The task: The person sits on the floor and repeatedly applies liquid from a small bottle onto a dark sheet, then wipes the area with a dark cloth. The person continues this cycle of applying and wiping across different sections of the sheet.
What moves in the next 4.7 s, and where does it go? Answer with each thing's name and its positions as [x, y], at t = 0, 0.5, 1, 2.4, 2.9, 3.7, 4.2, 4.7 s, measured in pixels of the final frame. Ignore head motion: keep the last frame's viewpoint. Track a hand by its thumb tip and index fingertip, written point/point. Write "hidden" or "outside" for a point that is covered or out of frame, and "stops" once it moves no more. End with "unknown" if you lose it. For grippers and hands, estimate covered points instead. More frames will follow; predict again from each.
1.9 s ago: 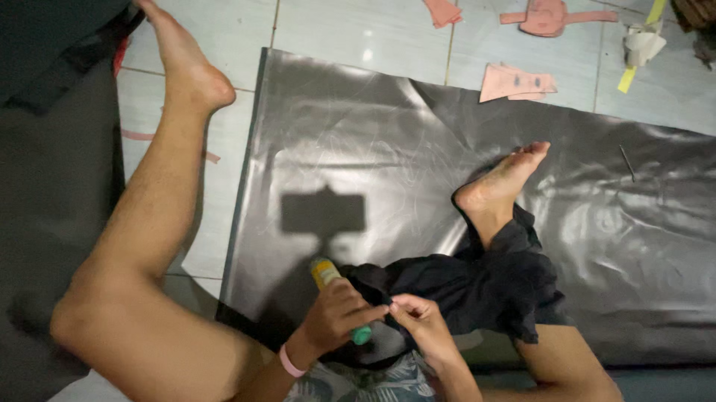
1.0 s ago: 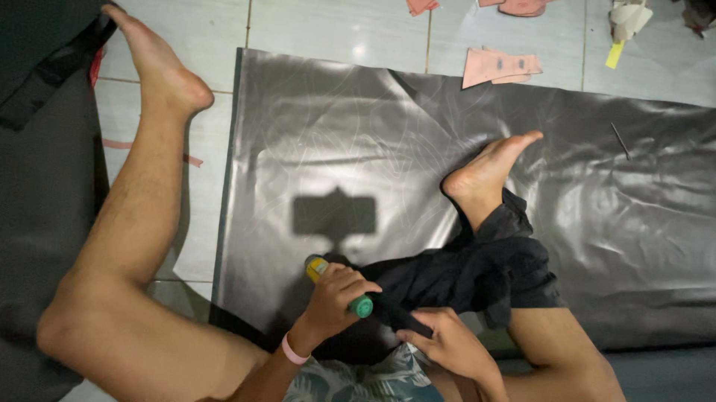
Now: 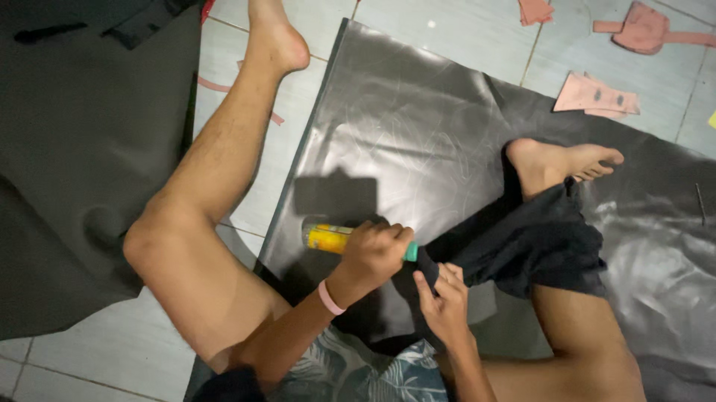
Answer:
plastic bottle with yellow label and green cap: [358, 243] [411, 222] [324, 218] [213, 195] [219, 195] [233, 193] [233, 190] [230, 184]
black cloth: [515, 246] [519, 246] [484, 235] [399, 199] [399, 197] [418, 188] [414, 185] [408, 180]
left hand: [400, 243]/[402, 240] [435, 248]/[431, 238] [367, 230]/[363, 218] [236, 186]/[221, 177] [239, 186]/[224, 177] [251, 184]/[238, 172] [253, 181]/[239, 168] [251, 176]/[237, 163]
right hand: [416, 273]/[419, 272] [437, 278]/[430, 262] [394, 244]/[391, 236] [294, 229]/[294, 224] [297, 221]/[298, 215] [342, 179]/[342, 175] [340, 172]/[341, 167] [329, 141]/[329, 135]

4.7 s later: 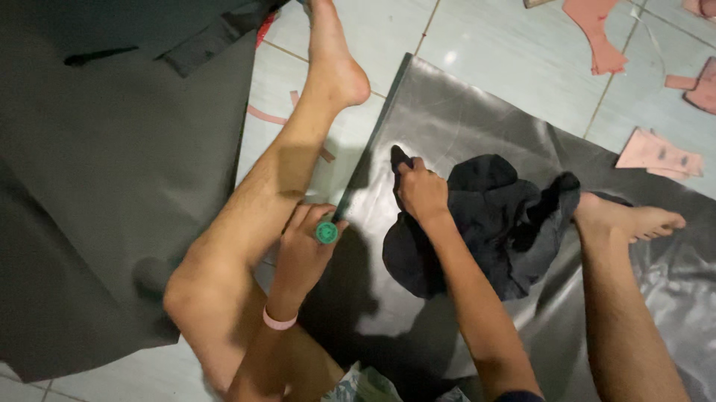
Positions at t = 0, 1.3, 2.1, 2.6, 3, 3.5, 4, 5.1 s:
plastic bottle with yellow label and green cap: [324, 231] [361, 251] [396, 276] [419, 270] [429, 283] [341, 215] [340, 215] [322, 222]
black cloth: [487, 229] [498, 241] [512, 280] [503, 279] [503, 280] [465, 349] [445, 309] [440, 278]
left hand: [345, 224]/[333, 209] [378, 247]/[371, 235] [435, 285]/[432, 281] [442, 287]/[436, 269] [456, 298]/[470, 286] [366, 196]/[358, 192] [361, 199]/[353, 201] [343, 198]/[337, 204]
right hand: [404, 180]/[404, 175] [440, 266]/[447, 270] [448, 314]/[438, 322] [459, 316]/[446, 322] [547, 285]/[523, 284] [585, 204]/[594, 199] [441, 204]/[440, 200] [417, 190]/[414, 186]

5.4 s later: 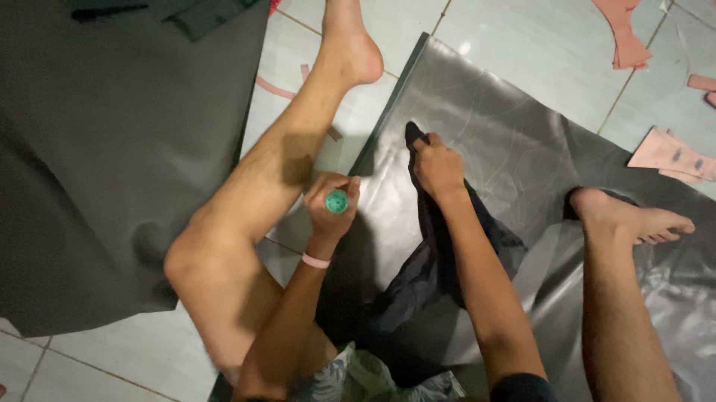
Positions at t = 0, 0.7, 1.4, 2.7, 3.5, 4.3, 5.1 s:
plastic bottle with yellow label and green cap: [336, 202] [341, 201] [343, 207] [358, 211] [359, 216] [397, 242] [422, 243]
black cloth: [436, 259] [442, 267] [450, 283] [456, 313] [467, 332] [495, 332] [499, 340]
left hand: [357, 179]/[349, 183] [361, 179]/[352, 182] [366, 186]/[359, 189] [381, 194]/[372, 197] [384, 198]/[375, 198] [421, 259]/[429, 243] [452, 260]/[450, 257]
right hand: [422, 156]/[418, 153] [427, 205]/[422, 197] [451, 198]/[450, 194] [437, 253]/[436, 248] [423, 260]/[423, 255] [467, 273]/[467, 267] [458, 298]/[453, 296]

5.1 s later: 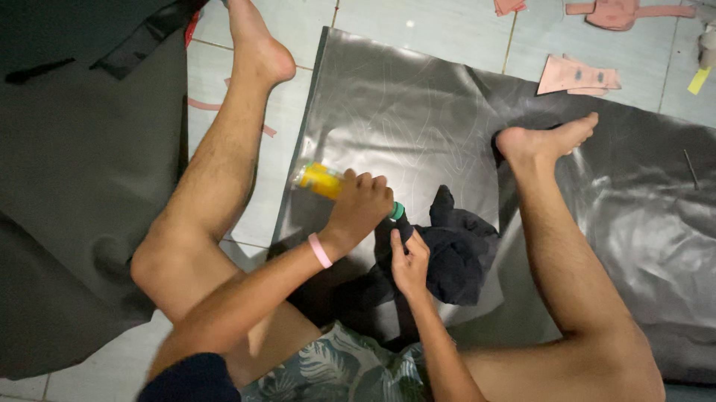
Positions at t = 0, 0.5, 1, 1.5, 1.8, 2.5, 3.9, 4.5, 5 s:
plastic bottle with yellow label and green cap: [347, 191] [359, 178] [284, 185] [278, 180] [284, 182] [278, 182] stops
black cloth: [442, 257] [441, 256] [414, 249] [408, 239] [408, 241] [414, 252] [419, 269] [422, 292] [420, 277]
left hand: [377, 197]/[375, 196] [389, 193]/[387, 185] [304, 164]/[299, 162] [294, 156]/[285, 157] [298, 160]/[289, 162] stops
right hand: [396, 232]/[394, 233] [400, 230]/[389, 239] [390, 152]/[394, 149] [402, 179]/[395, 173] [394, 165]/[387, 159] [404, 204]/[398, 198] [393, 231]/[395, 228] [405, 254]/[403, 245] [410, 183]/[411, 181]

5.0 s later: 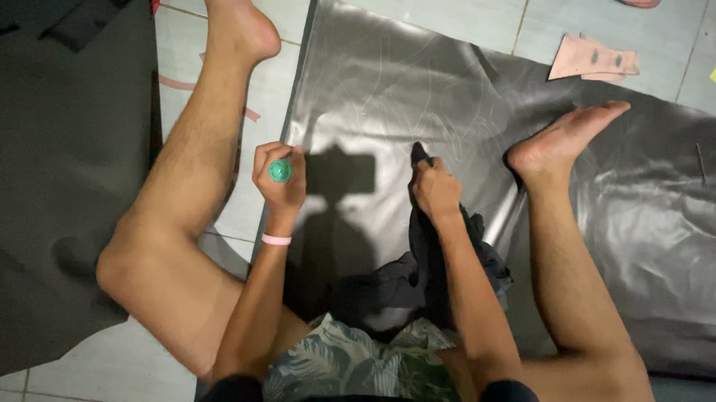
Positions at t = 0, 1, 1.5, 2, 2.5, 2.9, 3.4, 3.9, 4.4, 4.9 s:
plastic bottle with yellow label and green cap: [280, 173] [286, 174] [285, 174] [290, 173] [288, 175] [291, 173] [304, 176] [379, 238] [392, 238] [429, 209]
black cloth: [427, 268] [433, 275] [433, 272] [427, 266] [433, 245] [429, 247] [436, 244] [432, 338] [436, 334] [427, 329]
left hand: [299, 148]/[293, 151] [305, 148]/[297, 149] [304, 148]/[295, 151] [307, 150]/[296, 150] [306, 151]/[299, 152] [308, 150]/[299, 147] [320, 155]/[312, 154] [396, 247]/[401, 230] [425, 245]/[426, 241] [455, 226]/[453, 209]
right hand: [421, 170]/[421, 168] [427, 224]/[425, 218] [419, 185]/[416, 181] [408, 167]/[406, 164] [420, 181]/[417, 170] [408, 182]/[405, 175] [419, 189]/[417, 183] [434, 281]/[438, 262] [446, 278]/[442, 279] [461, 268]/[451, 272]

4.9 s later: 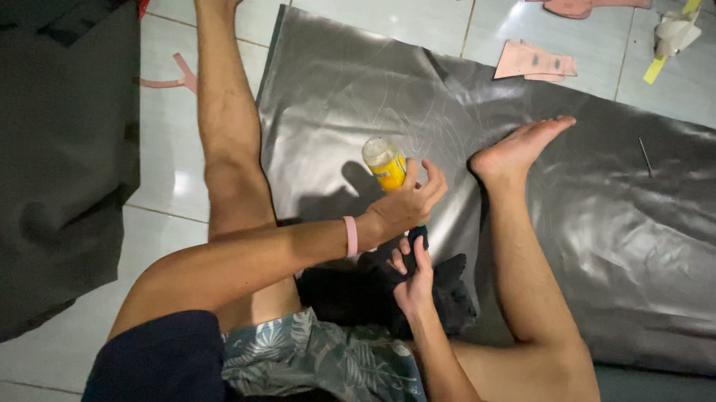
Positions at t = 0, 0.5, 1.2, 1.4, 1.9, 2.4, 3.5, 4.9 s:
plastic bottle with yellow label and green cap: [394, 181] [358, 187] [318, 176] [318, 175] [315, 172] stops
black cloth: [392, 295] [405, 281] [410, 279] [399, 287] [395, 285] [401, 285] [416, 288] [422, 271]
left hand: [417, 197]/[415, 181] [371, 191]/[373, 177] [340, 158]/[338, 151] stops
right hand: [423, 237]/[414, 243] [413, 204]/[412, 205] [405, 201]/[414, 202] [375, 229]/[382, 232] [372, 237]/[375, 235] [393, 218]/[403, 221] [420, 193]/[429, 199] [417, 182]/[425, 183]

